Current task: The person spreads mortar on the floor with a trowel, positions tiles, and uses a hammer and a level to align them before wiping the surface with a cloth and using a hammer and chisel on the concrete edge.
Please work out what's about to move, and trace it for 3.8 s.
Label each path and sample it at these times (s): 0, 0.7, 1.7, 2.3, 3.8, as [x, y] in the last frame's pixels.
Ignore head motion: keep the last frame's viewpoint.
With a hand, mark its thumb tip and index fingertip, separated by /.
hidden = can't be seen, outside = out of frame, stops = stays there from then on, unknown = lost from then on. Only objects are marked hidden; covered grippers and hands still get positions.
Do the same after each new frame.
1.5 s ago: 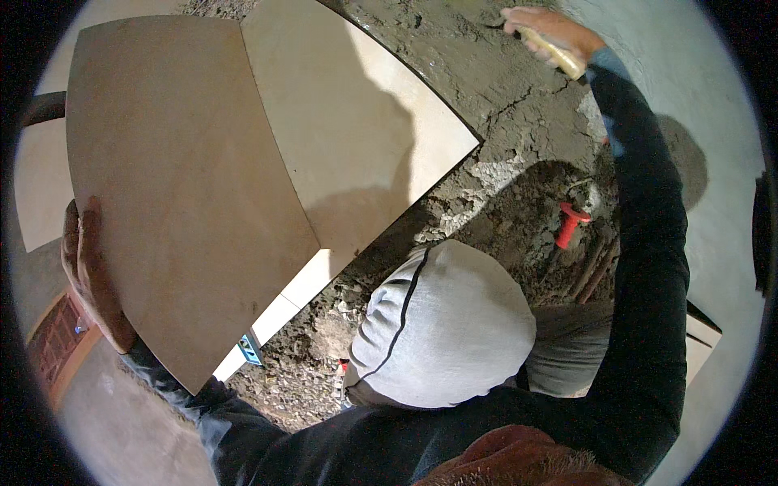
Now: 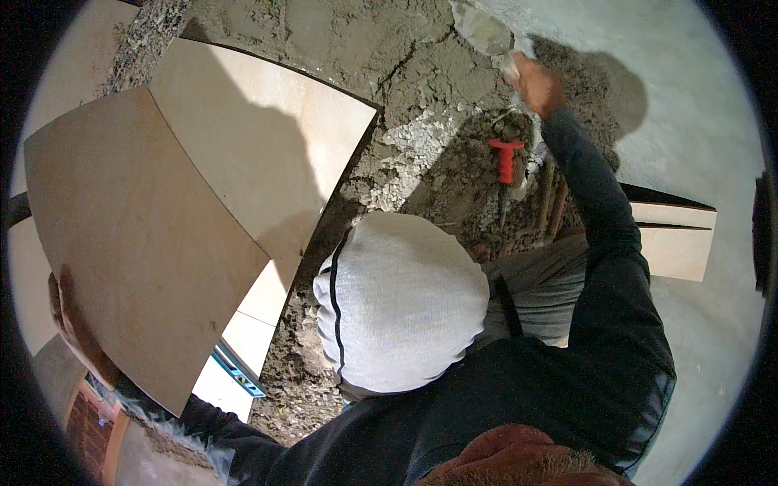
trowel with yellow wooden handle: [504, 58] [452, 90] [460, 83] outside outside
large beige floor tile: [140, 237] [135, 241] [130, 237] [121, 232] [117, 220]
left hand: [65, 292]/[65, 270] [65, 289]/[55, 269] [62, 271]/[66, 260] stops
right hand: [505, 73]/[512, 51] [444, 75]/[437, 88] [459, 67]/[456, 70] [249, 6]/outside outside

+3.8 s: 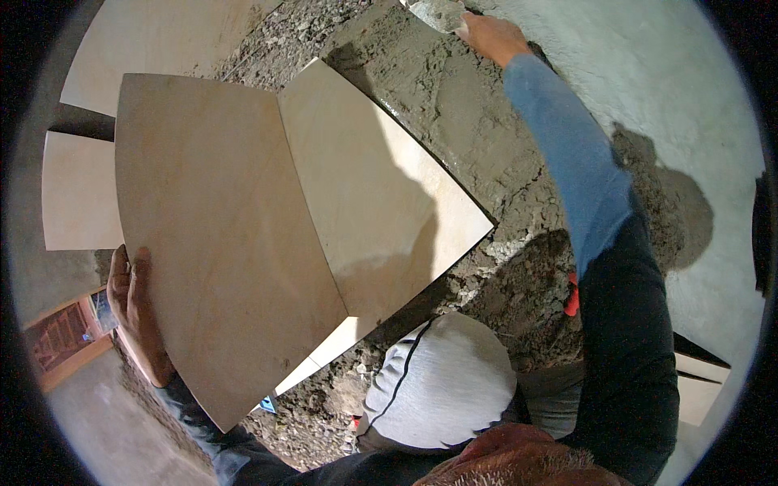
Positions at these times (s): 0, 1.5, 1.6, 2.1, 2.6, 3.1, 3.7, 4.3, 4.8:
trowel with yellow wooden handle: [457, 24] [485, 102] [505, 109] [581, 176] [547, 202] [553, 143] [603, 239] [623, 303] [623, 303]
large beige floor tile: [219, 231] [227, 239] [227, 239] [230, 248] [230, 258] [240, 249] [232, 287] [246, 267] [277, 282]
left hand: [139, 254]/[140, 242] [139, 265]/[126, 242] [139, 253]/[132, 229] [139, 255]/[133, 234] [141, 254]/[145, 233] [142, 235]/[147, 218] [147, 248]/[155, 226] [159, 212]/[166, 189] [137, 221]/[152, 222]
right hand: [459, 30]/[469, 24] [491, 90]/[483, 105] [506, 90]/[494, 102] [570, 171]/[585, 155] [543, 215]/[550, 187] [542, 135]/[544, 129] [624, 289]/[629, 270] [386, 318]/[382, 327] [404, 309]/[383, 302]

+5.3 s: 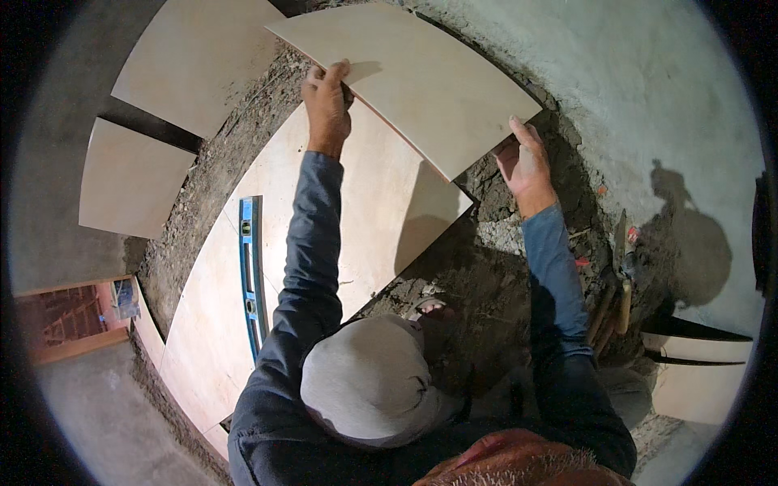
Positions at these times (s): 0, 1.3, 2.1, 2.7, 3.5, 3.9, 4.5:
large beige floor tile: [419, 79] [472, 140] [479, 159] [457, 121] [466, 119] [458, 121] [458, 121]
rubber mallet with wooden handle: [607, 322] [607, 322] [607, 322] [607, 322] [607, 322] [614, 308] [613, 316]
left hand: [343, 62]/[340, 65] [399, 122]/[389, 127] [408, 126]/[397, 128] [410, 128]/[396, 133] [459, 191]/[456, 145] [460, 185]/[428, 133] [451, 192]/[419, 133]
right hand: [514, 121]/[512, 115] [527, 128]/[528, 132] [541, 131]/[540, 133] [533, 128]/[534, 137] [631, 279]/[634, 276] [617, 288]/[615, 283] [625, 302]/[633, 295]

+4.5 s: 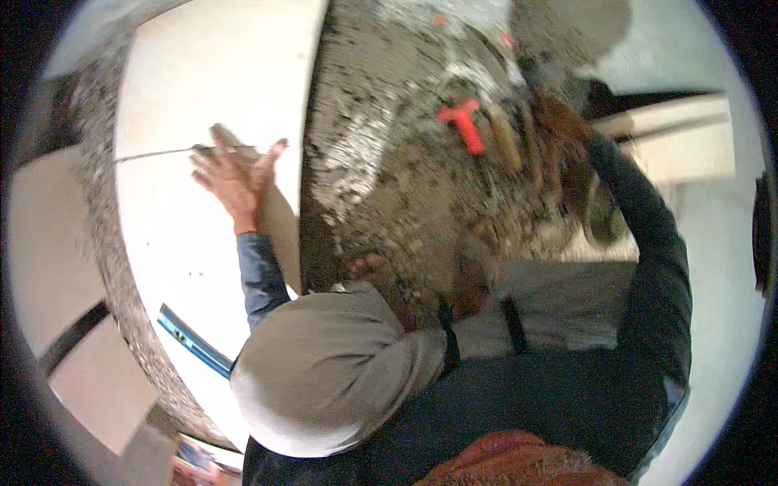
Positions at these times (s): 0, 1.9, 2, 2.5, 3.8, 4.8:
rubber mallet with wooden handle: [547, 128] [351, 32] [360, 35] [324, 68] outside [172, 23]
left hand: [280, 153]/[207, 133] [279, 137]/[209, 127] [282, 141]/[206, 129] [287, 138]/[209, 125] [215, 80]/[188, 74] [226, 41]/[194, 49]
right hand: [550, 110]/[553, 98] [304, 3]/outside [313, 8]/outside [315, 69]/[327, 57] [265, 14]/outside [193, 20]/[209, 9]

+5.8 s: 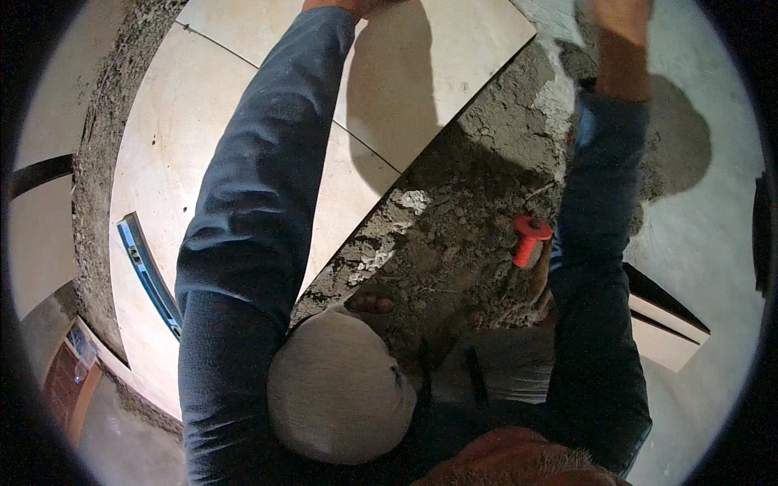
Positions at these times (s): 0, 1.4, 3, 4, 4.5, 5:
rubber mallet with wooden handle: hidden outside [562, 71] [542, 92] [555, 130] [511, 113]

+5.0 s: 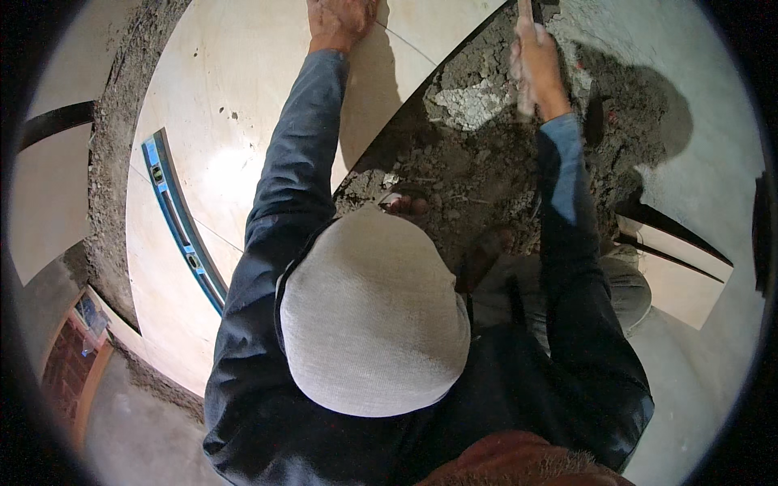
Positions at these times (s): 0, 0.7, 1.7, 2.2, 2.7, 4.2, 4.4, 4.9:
rubber mallet with wooden handle: [525, 24] outside outside [541, 5] [539, 23] outside outside outside
left hand: outside outside outside outside [420, 40]/[388, 6] outside outside outside
right hand: [526, 24]/[518, 34] outside [486, 28]/[497, 18] [529, 9]/[523, 15] [535, 59]/[531, 61] outside outside outside

